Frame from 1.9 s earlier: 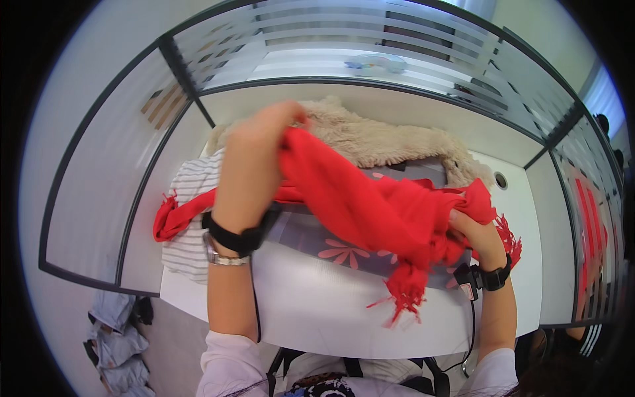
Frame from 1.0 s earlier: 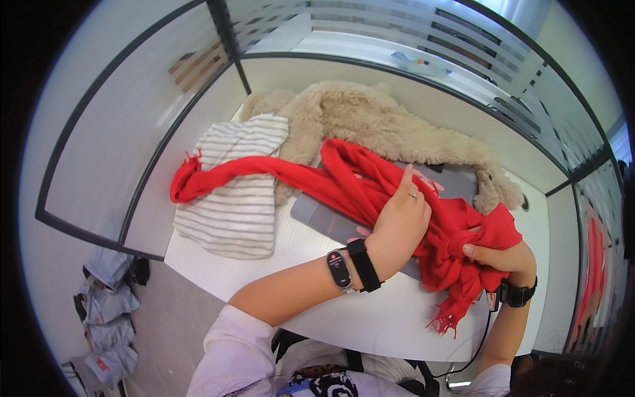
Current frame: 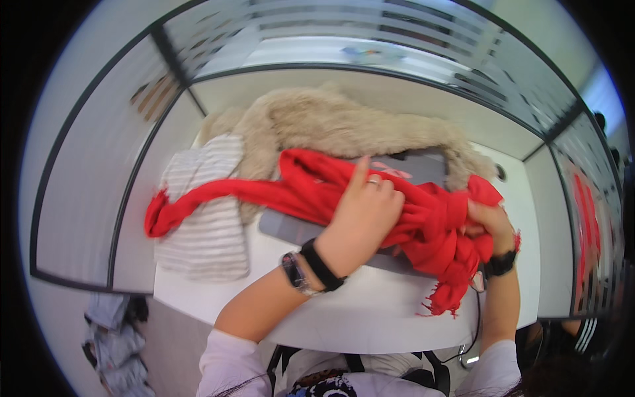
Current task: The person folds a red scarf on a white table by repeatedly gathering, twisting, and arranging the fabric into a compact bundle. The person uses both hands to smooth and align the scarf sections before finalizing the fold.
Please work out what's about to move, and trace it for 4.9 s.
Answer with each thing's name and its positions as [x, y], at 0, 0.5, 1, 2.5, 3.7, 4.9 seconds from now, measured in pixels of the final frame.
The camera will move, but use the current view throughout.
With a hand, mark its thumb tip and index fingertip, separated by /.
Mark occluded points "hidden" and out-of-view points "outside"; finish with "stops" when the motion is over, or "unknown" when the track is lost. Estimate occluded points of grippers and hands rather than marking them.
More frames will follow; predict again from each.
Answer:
red fringed scarf: [432, 226] [469, 232] [440, 218] [424, 207] [434, 214] [423, 193]
left hand: [387, 206]/[386, 199] [421, 232]/[443, 197] [335, 149]/[350, 136] [304, 129]/[309, 119] [266, 123]/[278, 109] [377, 163]/[389, 157]
right hand: [467, 200]/[456, 207] [480, 177]/[468, 183] [469, 178]/[452, 201] [471, 173]/[463, 215] [502, 178]/[484, 221] [486, 158]/[452, 170]

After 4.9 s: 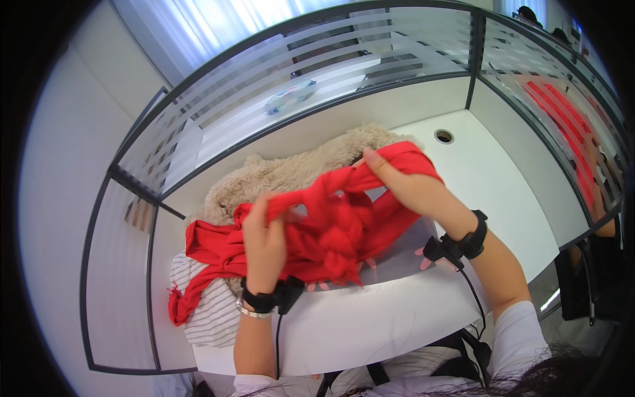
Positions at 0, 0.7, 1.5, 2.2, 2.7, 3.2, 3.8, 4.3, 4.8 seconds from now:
red fringed scarf: [335, 213] [338, 186] [331, 217] [344, 210] [366, 215] [355, 223] [292, 214] [214, 219] [277, 213]
left hand: [288, 211]/[295, 200] [258, 206]/[264, 196] [349, 239]/[327, 191] [316, 231]/[329, 201] [313, 256]/[322, 225] [365, 237]/[363, 228] [280, 212]/[277, 200] [173, 215]/[181, 204] [249, 204]/[247, 184]
right hand: [367, 152]/[361, 176] [391, 123]/[378, 148] [352, 200]/[343, 191] [412, 118]/[410, 131] [414, 125]/[412, 136] [381, 227]/[367, 249] [416, 120]/[406, 117] [551, 103]/[547, 99] [434, 167]/[433, 166]

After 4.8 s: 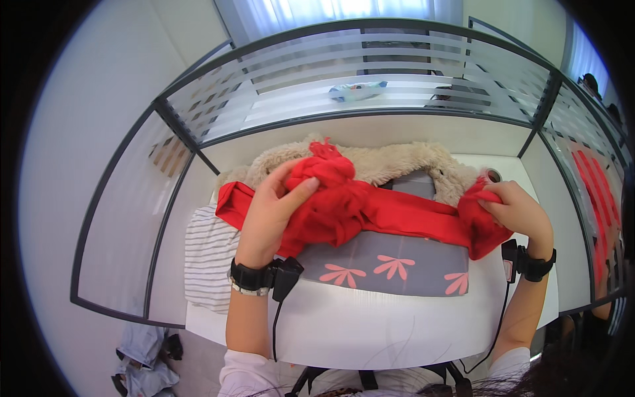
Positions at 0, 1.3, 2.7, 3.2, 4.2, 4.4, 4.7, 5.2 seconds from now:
red fringed scarf: [335, 198] [400, 229] [401, 228] [378, 235] [367, 241] [346, 266] [312, 281] [339, 304]
left hand: [314, 181]/[314, 160] [383, 242]/[383, 209] [367, 208]/[374, 211] [360, 206]/[358, 205] [343, 260]/[354, 237] [323, 275]/[330, 252] [285, 288]/[297, 267] [319, 307]/[325, 286]
right hand: [486, 203]/[485, 202] [408, 255]/[401, 214] [417, 199]/[399, 199] [529, 151]/[536, 129] [390, 311]/[375, 283] [416, 329]/[408, 314] [459, 335]/[458, 328] [431, 335]/[402, 329]

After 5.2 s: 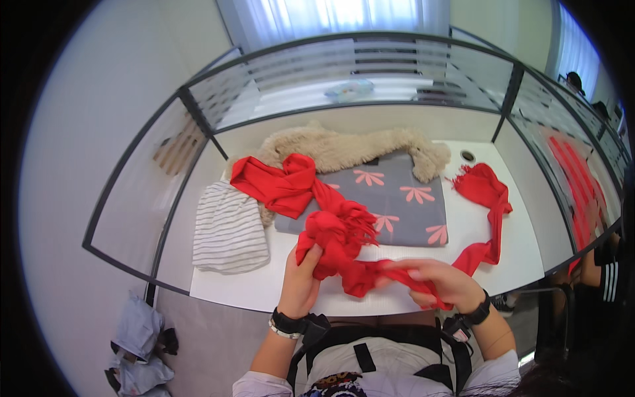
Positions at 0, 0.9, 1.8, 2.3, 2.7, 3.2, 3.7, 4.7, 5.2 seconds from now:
red fringed scarf: [334, 243] [351, 222] [374, 208] [353, 207] [378, 226] [375, 213] [376, 217] [395, 230] [398, 242]
left hand: [317, 247]/[322, 232] [320, 244]/[326, 228] [367, 225]/[362, 220] [344, 212]/[355, 208] [367, 232]/[370, 221] [361, 229]/[363, 212] [372, 243]/[369, 224] [383, 248]/[382, 226] [388, 266]/[391, 238]
right hand: [415, 269]/[390, 268] [408, 180]/[395, 156] [390, 257]/[381, 225] [396, 264]/[384, 271] [404, 217]/[400, 227] [368, 251]/[368, 227] [370, 245]/[385, 225] [407, 244]/[412, 232] [401, 243]/[415, 226]

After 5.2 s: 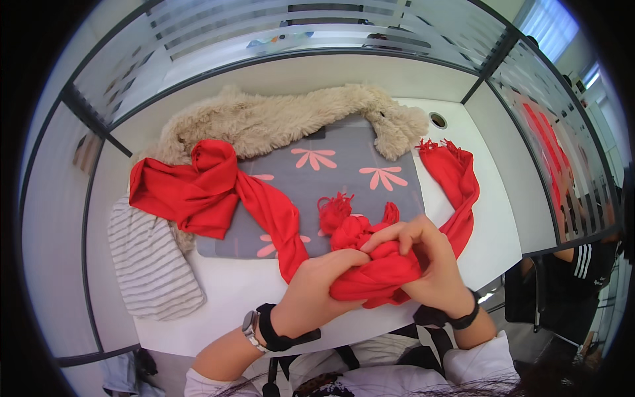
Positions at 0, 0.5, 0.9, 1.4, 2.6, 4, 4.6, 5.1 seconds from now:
red fringed scarf: [379, 266] [372, 253] [372, 251] [358, 251] [319, 232] [306, 268] [333, 266] [361, 250]
left hand: [366, 293]/[366, 259] [352, 272]/[358, 245] [336, 265]/[353, 245] [324, 271]/[339, 239] [285, 232]/[302, 213] [248, 286]/[252, 280] [318, 344]/[310, 323] [256, 303]/[251, 284]
right hand: [385, 270]/[406, 250] [408, 254]/[402, 236] [435, 246]/[413, 235] [475, 204]/[475, 193] [561, 129]/[564, 124] [436, 226]/[428, 215] [356, 276]/[344, 251] [386, 255]/[376, 225]

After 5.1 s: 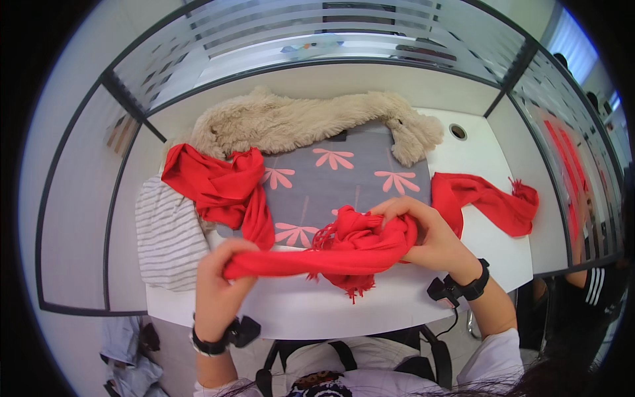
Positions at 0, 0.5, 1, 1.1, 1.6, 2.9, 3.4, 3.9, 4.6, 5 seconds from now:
red fringed scarf: [362, 243] [394, 255] [374, 192] [376, 198] [370, 221] [377, 244] [380, 269] [365, 264] [411, 263] [421, 267]
left hand: [262, 281]/[260, 263] [297, 184]/[303, 175] [355, 250]/[351, 231] [347, 250]/[347, 232] [355, 267]/[363, 244] [355, 241]/[355, 248] [356, 263]/[383, 241] [323, 211]/[307, 233] [249, 223]/[283, 256] [307, 290]/[317, 287]
right hand: [387, 252]/[378, 222] [398, 255]/[394, 222] [393, 198]/[390, 185] [383, 204]/[390, 195] [381, 237]/[373, 189] [383, 249]/[382, 223] [381, 251]/[390, 236] [374, 303]/[373, 292] [424, 193]/[415, 215] [426, 194]/[402, 222]

